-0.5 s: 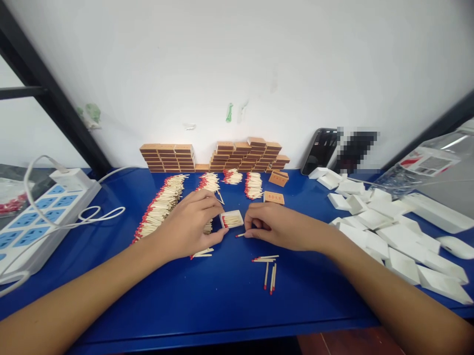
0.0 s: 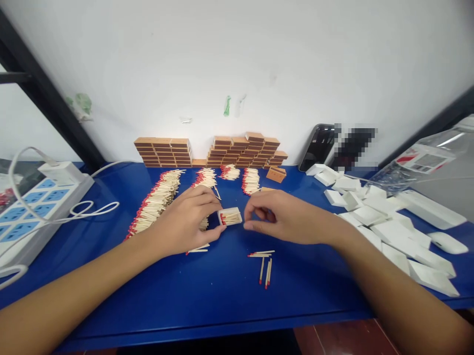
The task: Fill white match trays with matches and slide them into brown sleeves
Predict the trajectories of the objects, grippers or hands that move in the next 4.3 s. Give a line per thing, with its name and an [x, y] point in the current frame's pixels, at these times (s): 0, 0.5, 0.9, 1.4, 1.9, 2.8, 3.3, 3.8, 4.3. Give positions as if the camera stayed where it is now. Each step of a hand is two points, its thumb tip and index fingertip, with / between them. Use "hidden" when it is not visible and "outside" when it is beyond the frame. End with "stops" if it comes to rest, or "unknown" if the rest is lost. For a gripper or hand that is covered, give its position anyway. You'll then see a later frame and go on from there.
pair of red-tipped matches: [261, 254] [251, 240] [248, 237] [247, 226] [244, 228] [243, 224] [235, 216] stops
right hand: [248, 227]/[252, 226] [256, 241]/[261, 242] [252, 235]/[256, 237] [262, 222]/[264, 226] [250, 230]/[256, 229] [253, 229]/[258, 230] [245, 221]/[248, 221] stops

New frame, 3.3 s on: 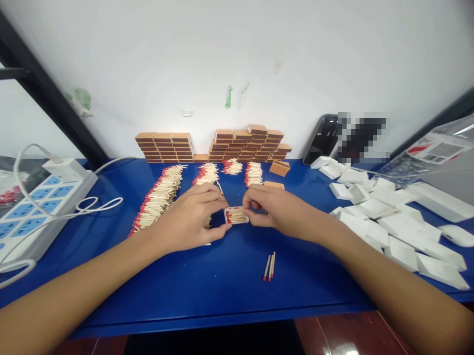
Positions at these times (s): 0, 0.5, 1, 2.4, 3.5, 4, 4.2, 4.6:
bunch of three red-tipped matches: [270, 266] [270, 266] [270, 266] [270, 266] [270, 267] [256, 254] [252, 250] [248, 222]
right hand: [247, 214]/[250, 215] [247, 213]/[249, 213] [246, 213]/[247, 215] [240, 217]/[243, 216] [281, 270]/[269, 264] [265, 255]/[267, 254] [268, 252]/[269, 253] [260, 227]/[262, 228]

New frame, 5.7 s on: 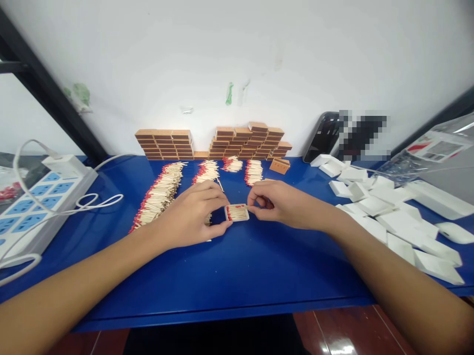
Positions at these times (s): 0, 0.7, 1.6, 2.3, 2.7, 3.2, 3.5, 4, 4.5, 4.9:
pair of red-tipped matches: hidden hidden hidden [255, 191] [250, 195] [250, 199] [250, 198] [246, 200] [236, 208] hidden
right hand: [251, 211]/[256, 213] [244, 214]/[245, 215] [264, 186]/[268, 187] [257, 188]/[259, 190] [254, 194]/[257, 197] [254, 201]/[252, 199] [253, 200]/[253, 200] [251, 200]/[253, 203] [244, 209]/[245, 210] [248, 200]/[250, 202]

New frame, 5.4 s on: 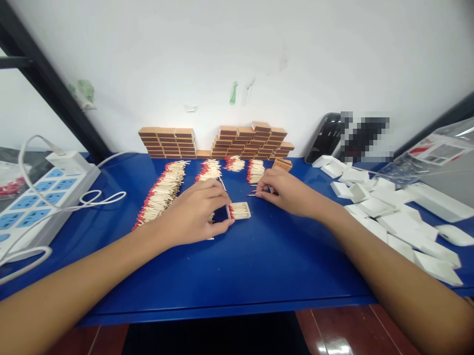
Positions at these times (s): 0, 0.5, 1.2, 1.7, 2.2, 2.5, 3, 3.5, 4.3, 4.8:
pair of red-tipped matches: [253, 194] [256, 193] [255, 194] [256, 196] [252, 197] [239, 210] hidden hidden hidden hidden
right hand: [258, 193]/[260, 196] [267, 191]/[269, 197] [260, 193]/[262, 197] [259, 191]/[264, 196] [257, 195]/[261, 201] [245, 210]/[246, 212] [260, 187]/[259, 187] [260, 185]/[258, 186] [260, 185]/[260, 187] [257, 190]/[259, 190]

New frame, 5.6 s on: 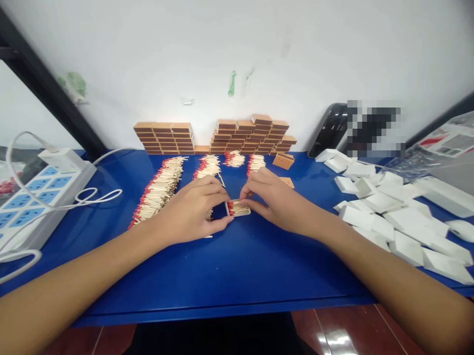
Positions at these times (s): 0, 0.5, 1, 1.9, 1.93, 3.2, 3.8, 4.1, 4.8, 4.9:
red-tipped match: hidden hidden hidden [254, 178] [254, 179] [240, 194] hidden hidden hidden hidden
right hand: [243, 200]/[246, 204] [243, 202]/[245, 207] [244, 203]/[243, 206] [261, 178]/[259, 179] [261, 178]/[259, 180] [249, 191]/[250, 196] [254, 183]/[255, 186] [261, 181]/[260, 182] stops

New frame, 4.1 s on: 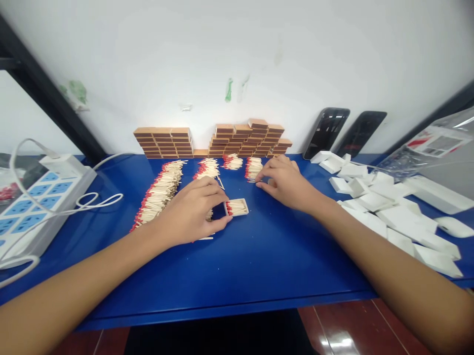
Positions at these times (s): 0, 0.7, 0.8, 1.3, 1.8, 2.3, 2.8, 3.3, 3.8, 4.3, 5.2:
brown matchbox sleeve: [283, 184] [283, 184] [283, 184] [283, 184] [283, 184] [283, 184] [283, 184] [283, 184] [283, 184] [283, 184] [257, 200]
red-tipped match: [253, 180] [254, 183] [254, 184] [235, 201] [235, 203] hidden hidden hidden hidden hidden hidden
right hand: [259, 183]/[258, 184] [258, 182]/[260, 184] [259, 182]/[261, 184] [243, 201]/[245, 204] [242, 204]/[243, 207] [244, 206]/[244, 209] [243, 205]/[242, 209] [241, 211]/[241, 214] [242, 197]/[247, 201] [256, 185]/[261, 187] [263, 211]/[262, 200]

